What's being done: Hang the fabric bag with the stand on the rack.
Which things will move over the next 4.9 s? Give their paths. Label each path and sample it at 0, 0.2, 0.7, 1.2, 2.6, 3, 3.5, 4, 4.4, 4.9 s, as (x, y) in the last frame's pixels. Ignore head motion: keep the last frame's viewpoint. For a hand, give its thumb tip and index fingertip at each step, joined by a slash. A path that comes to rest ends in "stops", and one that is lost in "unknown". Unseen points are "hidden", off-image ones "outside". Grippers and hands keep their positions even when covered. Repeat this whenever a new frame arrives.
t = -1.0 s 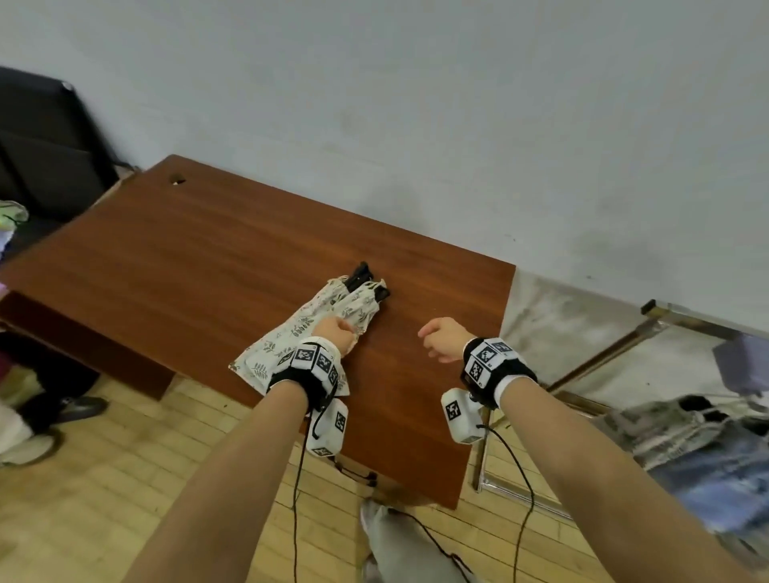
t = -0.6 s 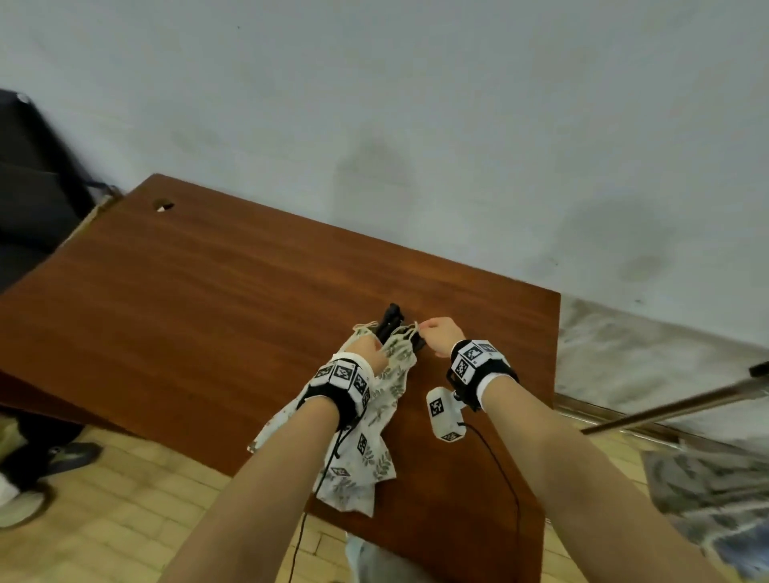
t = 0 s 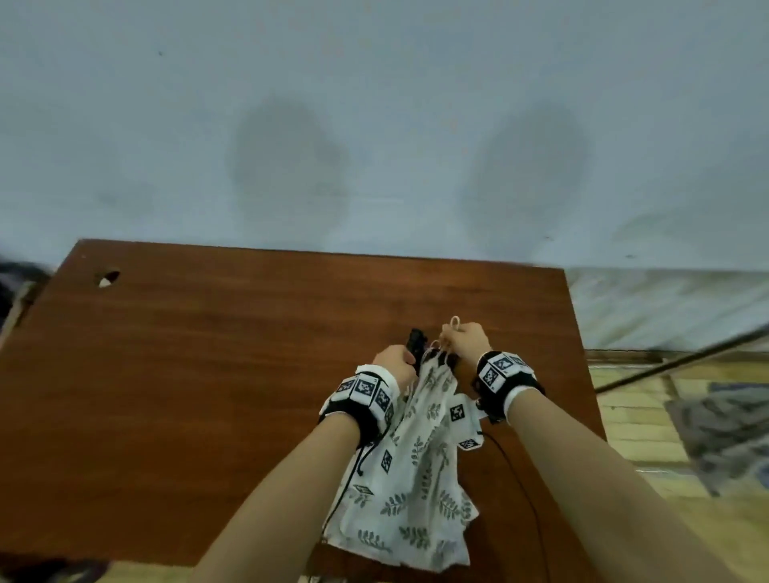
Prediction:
green leaf-print drawstring bag with black stand: (421, 463) (421, 469) (434, 562) outside outside outside outside outside outside outside
left hand: (405, 365)/(414, 366) (412, 348)/(421, 348) (508, 397)/(499, 405) (650, 425)/(668, 432) outside outside outside outside outside outside
right hand: (444, 330)/(446, 348) (460, 321)/(459, 339) (519, 361)/(486, 390) (642, 456)/(620, 505) outside outside outside outside outside outside

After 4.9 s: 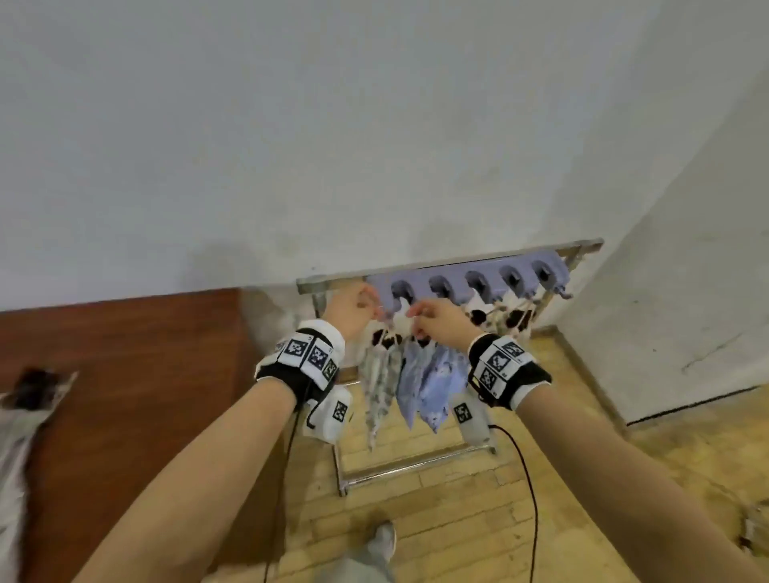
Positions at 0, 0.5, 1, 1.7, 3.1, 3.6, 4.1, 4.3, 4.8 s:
cream small-print drawstring bag with black stand: (17, 457) (17, 457) (17, 457) outside outside (60, 548) (402, 568) (496, 546) (524, 431)
left hand: (371, 313)/(381, 306) outside outside outside outside (184, 381)/(120, 402) (470, 429)/(470, 436) (546, 414)/(544, 435) (572, 355)/(578, 354)
right hand: (421, 320)/(410, 322) (123, 415)/(107, 422) (43, 417)/(51, 408) (33, 414)/(45, 416) outside/(6, 278) (113, 422)/(144, 400) (428, 451)/(454, 485) (519, 420)/(533, 457) (583, 353)/(576, 348)

